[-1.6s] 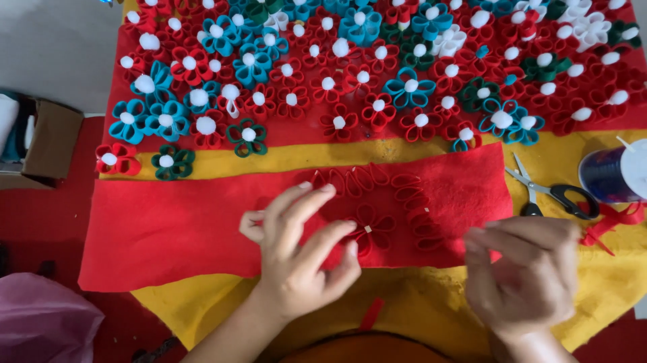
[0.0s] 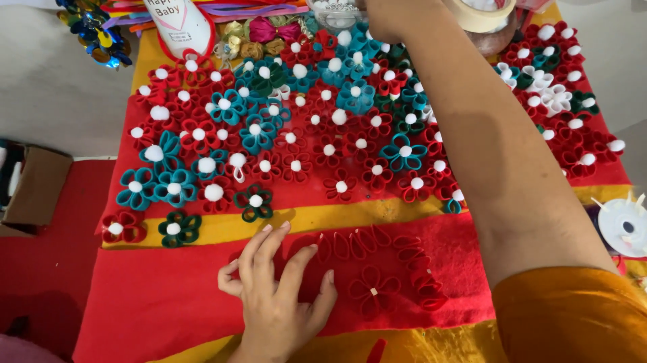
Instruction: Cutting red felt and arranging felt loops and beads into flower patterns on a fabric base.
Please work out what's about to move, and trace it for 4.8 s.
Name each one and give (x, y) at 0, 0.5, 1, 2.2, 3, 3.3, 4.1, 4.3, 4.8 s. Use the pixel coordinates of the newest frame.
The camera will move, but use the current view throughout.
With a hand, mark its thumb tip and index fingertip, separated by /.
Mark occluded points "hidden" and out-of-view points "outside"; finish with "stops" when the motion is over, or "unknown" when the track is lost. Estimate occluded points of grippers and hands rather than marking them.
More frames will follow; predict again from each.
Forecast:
left hand: (325, 270)/(314, 251) (325, 271)/(315, 254) (337, 278)/(315, 254) (314, 284)/(317, 255) (355, 320)/(335, 296) (369, 326)/(334, 292) (369, 326)/(341, 289) stops

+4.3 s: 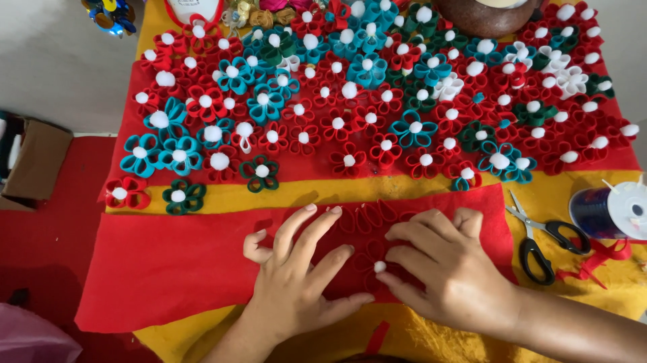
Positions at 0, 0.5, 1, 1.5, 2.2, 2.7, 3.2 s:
left hand: (375, 291)/(347, 250) (376, 292)/(347, 253) (377, 294)/(350, 253) (377, 296)/(349, 251) (371, 335)/(367, 283) (372, 333)/(366, 285) (368, 319)/(352, 282)
right hand: (375, 268)/(393, 261) (379, 265)/(387, 254) (378, 266)/(381, 260) (376, 270)/(377, 251) (397, 268)/(380, 268) (400, 267)/(381, 259) (385, 270)/(384, 260)

